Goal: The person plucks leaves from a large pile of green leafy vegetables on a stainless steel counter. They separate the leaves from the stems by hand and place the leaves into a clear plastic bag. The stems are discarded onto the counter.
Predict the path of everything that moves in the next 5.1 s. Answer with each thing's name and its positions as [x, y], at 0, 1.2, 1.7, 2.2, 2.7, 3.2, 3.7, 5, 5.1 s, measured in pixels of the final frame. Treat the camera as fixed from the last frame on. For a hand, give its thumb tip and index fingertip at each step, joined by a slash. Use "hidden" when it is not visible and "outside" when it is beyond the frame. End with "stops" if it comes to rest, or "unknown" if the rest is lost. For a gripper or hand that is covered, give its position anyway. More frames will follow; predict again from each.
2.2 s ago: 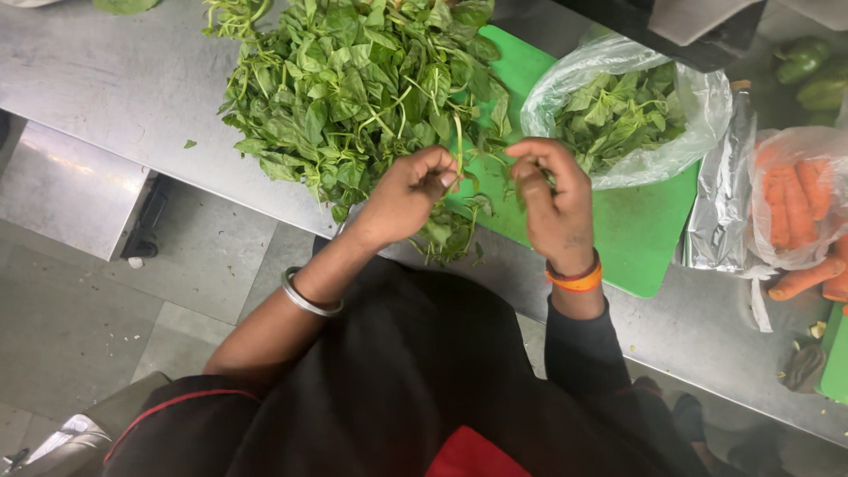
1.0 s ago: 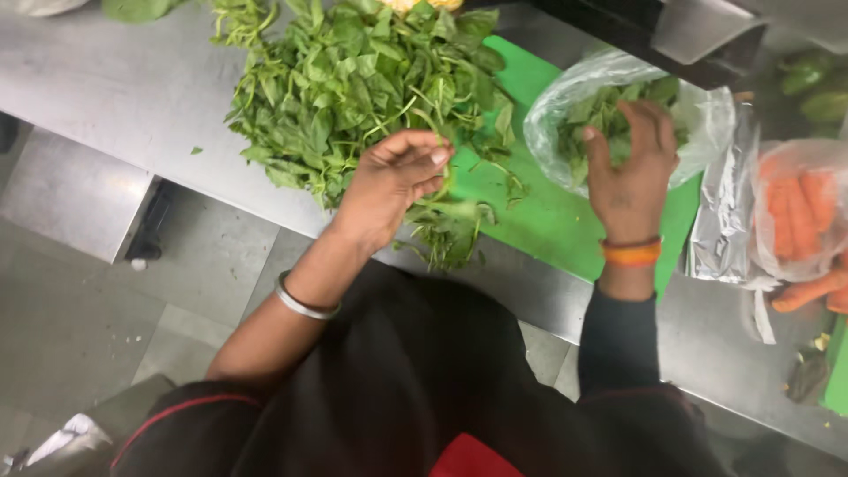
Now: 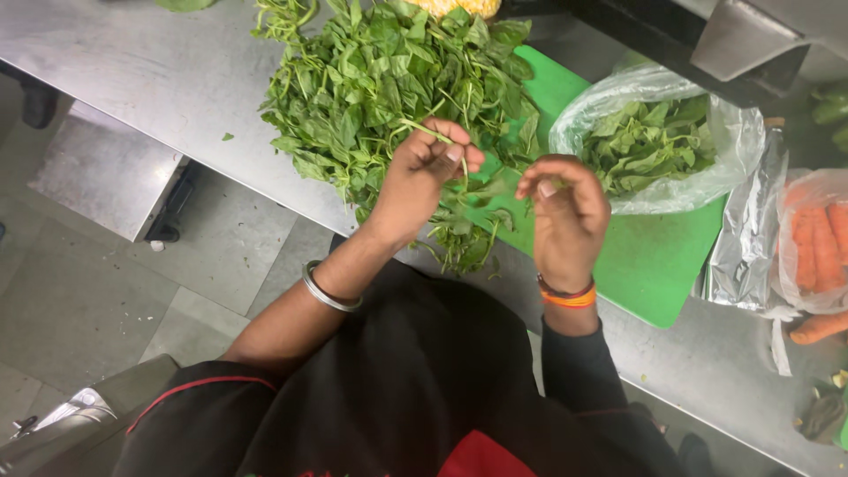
long-stemmed leafy sprig: [453, 148] [446, 167] [463, 146] [470, 158] [475, 170] [473, 170] [466, 191] [464, 178] [463, 177]
left hand: [461, 146]/[465, 137] [447, 172]/[458, 152] [474, 158]/[474, 167] [473, 179]/[481, 177] [484, 189]/[482, 193] [485, 184]/[489, 184] [481, 213]/[472, 215] [474, 208]/[469, 208] [475, 207]/[470, 206]
right hand: [546, 181]/[544, 163] [519, 189]/[517, 184] [522, 182]/[518, 167] [479, 196]/[478, 188] [488, 203]/[488, 200] [517, 207]/[512, 207] [538, 190]/[528, 192] [486, 209]/[486, 201] [485, 207]/[484, 200]

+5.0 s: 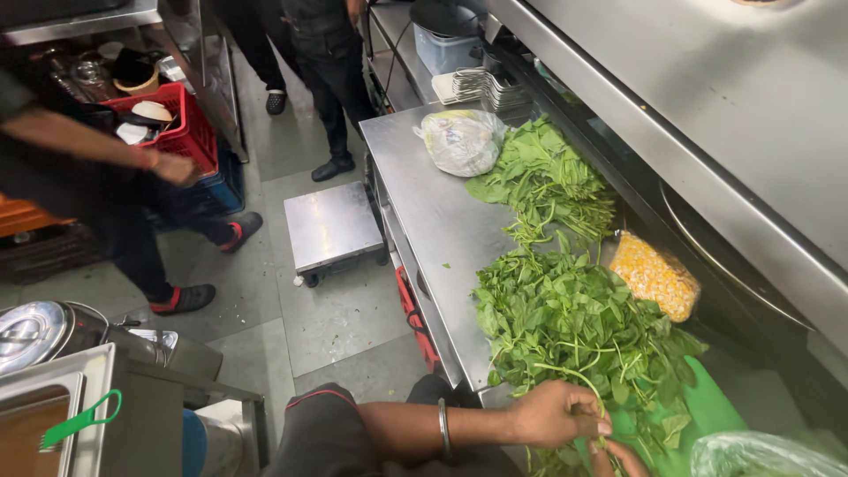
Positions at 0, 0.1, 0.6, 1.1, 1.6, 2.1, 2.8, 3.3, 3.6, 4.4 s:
long-stemmed leafy sprig: [598, 400] [598, 399] [586, 394] [589, 392] [591, 346] [596, 288] [577, 298] hidden hidden hidden
broad-leaved green sprig: hidden hidden hidden hidden hidden hidden [624, 377] [640, 395] [635, 382] [652, 389]
left hand: [607, 434]/[598, 429] [608, 433]/[600, 429] [594, 420]/[592, 427] [581, 436]/[595, 424] [600, 389]/[595, 391] [581, 328]/[586, 322] [578, 338]/[578, 338] [597, 382]/[601, 373] [588, 394]/[593, 385] [639, 412]/[647, 405]
right hand: [593, 440]/[597, 434] [595, 439]/[597, 431] [584, 438]/[588, 433] [635, 475]/[624, 474] outside outside [661, 388]/[668, 378] [692, 424]/[712, 407] [680, 397]/[685, 377] [640, 421]/[636, 412]

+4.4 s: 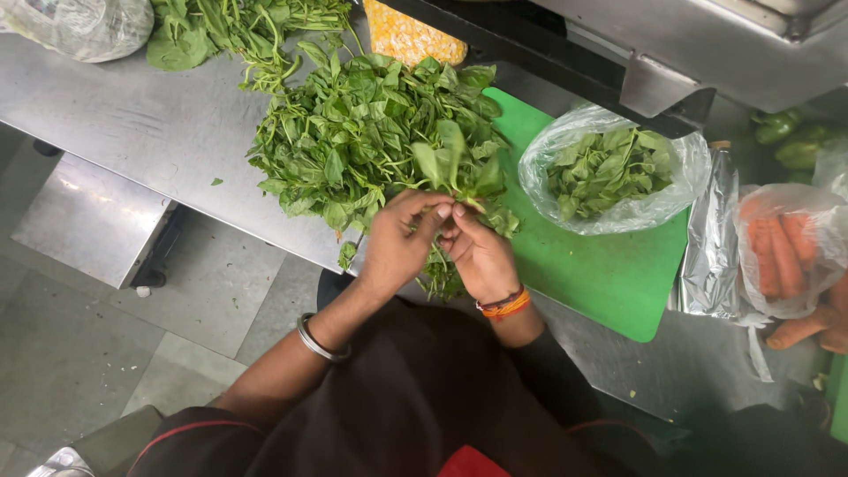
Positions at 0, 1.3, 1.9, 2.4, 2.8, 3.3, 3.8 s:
broad-leaved green sprig: [450, 179] [435, 193] [428, 215] [445, 237] [425, 223] [437, 223] [441, 223]
handful of plucked leaves: hidden hidden [485, 254] [497, 268] [507, 280] [514, 263] [472, 239]
left hand: [446, 210]/[451, 198] [421, 212]/[422, 200] [412, 208]/[415, 201] [441, 227]/[444, 227] [420, 203]/[421, 207] [427, 203]/[422, 207] [435, 213]/[428, 223]
right hand: [462, 211]/[457, 206] [444, 214]/[442, 209] [503, 217]/[487, 216] [451, 247]/[455, 240] [534, 262]/[534, 260] [533, 206]/[522, 216] [443, 242]/[448, 229]

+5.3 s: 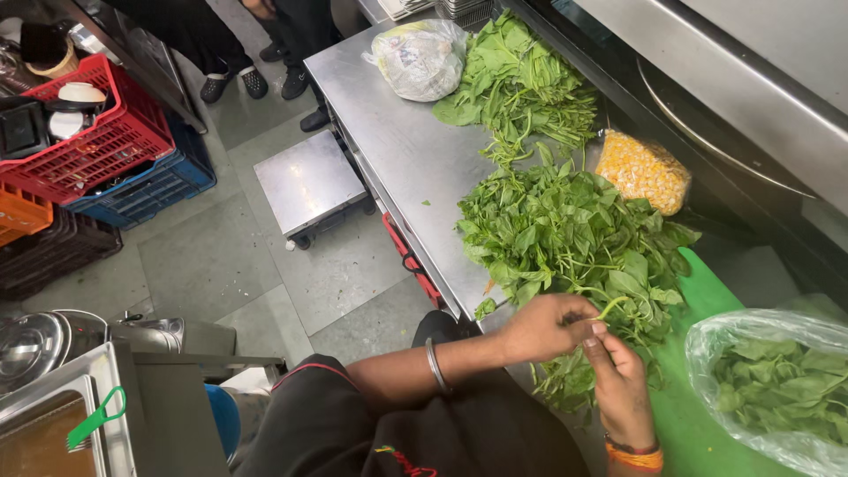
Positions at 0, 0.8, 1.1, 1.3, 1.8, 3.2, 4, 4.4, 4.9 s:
broad-leaved green sprig: [600, 322] [591, 294] [591, 293] [594, 300] [576, 286] hidden hidden hidden hidden
left hand: [600, 328]/[596, 326] [586, 307]/[582, 319] [587, 313]/[580, 324] [589, 320]/[583, 331] [568, 305]/[566, 310] [617, 288]/[621, 277] [619, 297]/[626, 288] [626, 327]/[630, 315] [607, 323]/[610, 318]
right hand: [589, 340]/[577, 333] [612, 334]/[598, 336] [721, 358]/[712, 354] [782, 378]/[786, 388] [770, 346]/[793, 348] [668, 375]/[690, 362] [697, 367]/[728, 361] [616, 336]/[624, 325] [609, 338]/[612, 331]

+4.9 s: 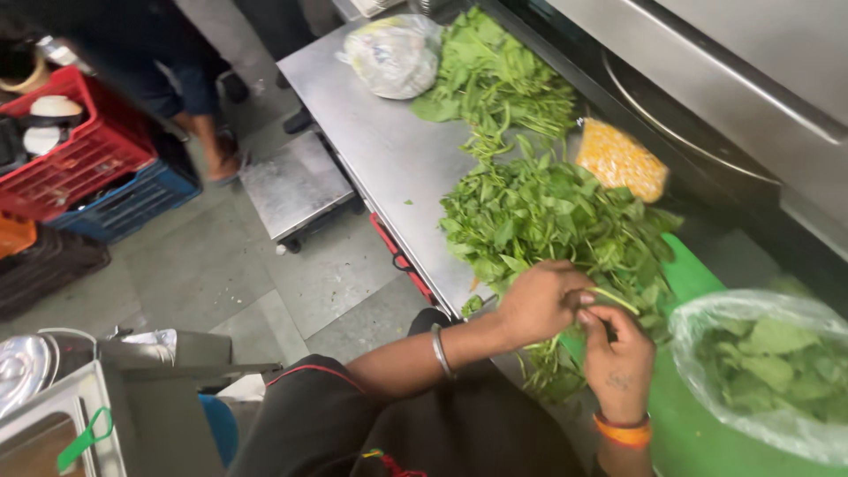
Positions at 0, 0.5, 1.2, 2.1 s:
thin leafy green sprig: [599, 299] [593, 303] [575, 321] [577, 319]
left hand: [585, 299]/[588, 294] [586, 309]/[594, 300] [579, 304]/[591, 296] [582, 326]/[587, 314]
right hand: [588, 314]/[590, 307] [591, 320]/[596, 314] [649, 324]/[646, 326] [585, 329]/[589, 316]

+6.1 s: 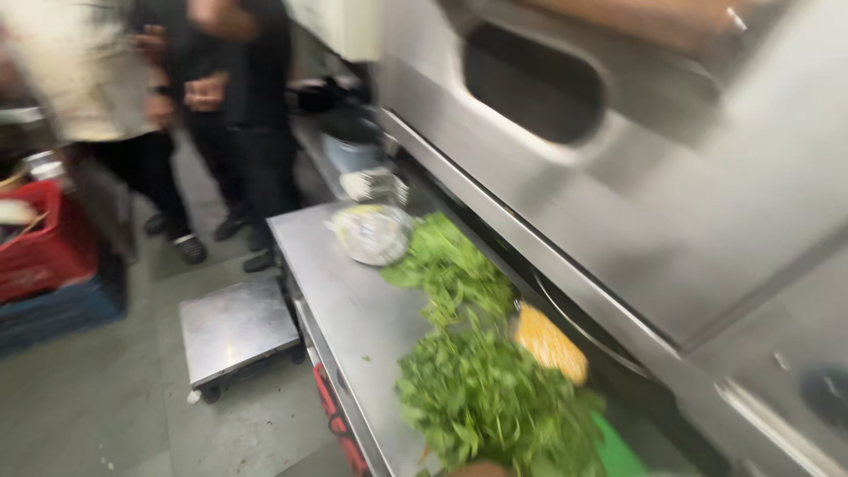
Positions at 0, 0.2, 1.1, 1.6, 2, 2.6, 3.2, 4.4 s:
left hand: outside outside outside [552, 476]/[547, 470] [544, 468]/[538, 471] outside outside outside
right hand: [507, 436]/[502, 431] outside outside outside outside outside outside outside

